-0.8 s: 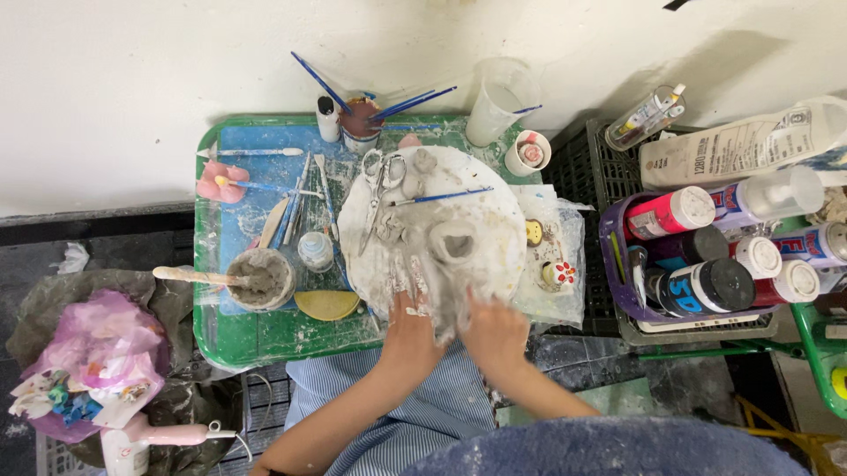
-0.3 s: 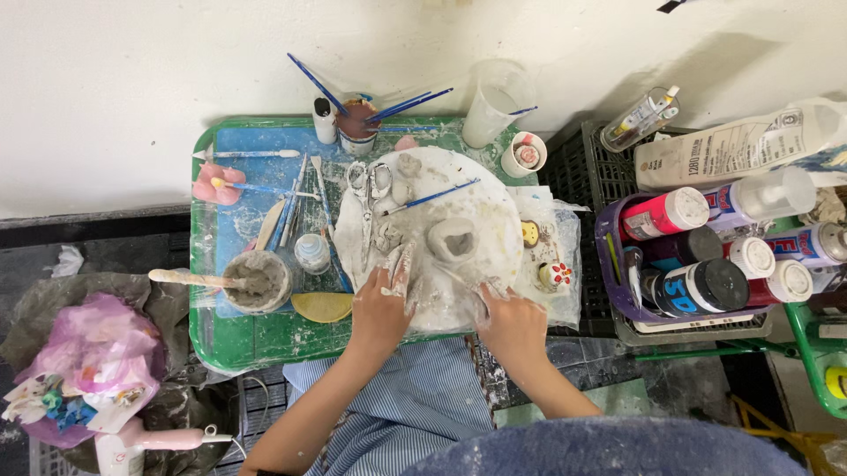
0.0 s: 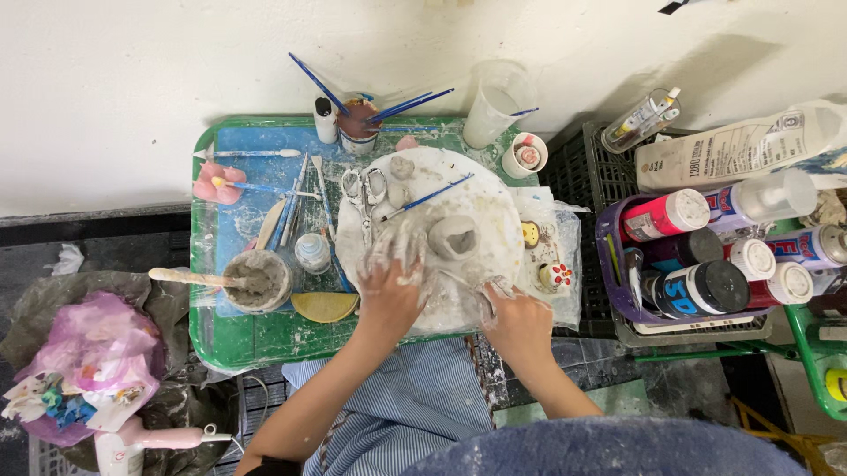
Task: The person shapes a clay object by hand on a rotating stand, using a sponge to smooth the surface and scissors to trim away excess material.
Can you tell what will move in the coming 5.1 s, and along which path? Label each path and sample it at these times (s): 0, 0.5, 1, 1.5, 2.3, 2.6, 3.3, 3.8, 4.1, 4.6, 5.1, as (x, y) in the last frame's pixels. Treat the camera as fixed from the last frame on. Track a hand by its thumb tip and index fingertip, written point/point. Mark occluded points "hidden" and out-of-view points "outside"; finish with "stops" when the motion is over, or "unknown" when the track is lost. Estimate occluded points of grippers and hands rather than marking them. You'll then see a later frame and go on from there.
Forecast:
thin clay sculpting tool: (462, 283) (464, 272) (469, 269) (467, 269) (444, 269) (443, 267) (518, 265) (468, 276) (436, 271) (455, 277) (463, 282)
left hand: (420, 293)/(414, 271) (437, 285)/(418, 259) (417, 247)/(430, 216) (409, 256)/(411, 239) (407, 276)/(410, 249) (404, 277)/(408, 254) (400, 270)/(394, 260) (402, 294)/(388, 272) (404, 298)/(392, 255) stops
right hand: (480, 298)/(486, 280) (476, 298)/(492, 272) (492, 290)/(498, 269) (489, 293)/(498, 271) (462, 301)/(459, 276) (462, 294)/(458, 267) (529, 280)/(535, 271) (503, 291)/(498, 272) (459, 306)/(457, 277) (487, 313)/(476, 285) (487, 296)/(489, 279)

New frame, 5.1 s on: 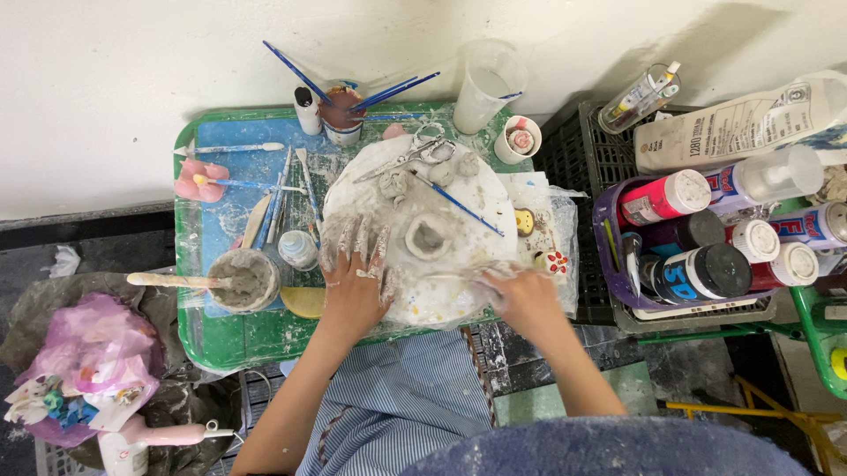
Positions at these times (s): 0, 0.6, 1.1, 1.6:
thin clay sculpting tool: (453, 275) (469, 268) stops
left hand: (390, 297)/(378, 254) (366, 279)/(371, 242) stops
right hand: (477, 289)/(479, 271) (497, 282)/(494, 265) (485, 290)/(478, 269) (499, 294)/(491, 263)

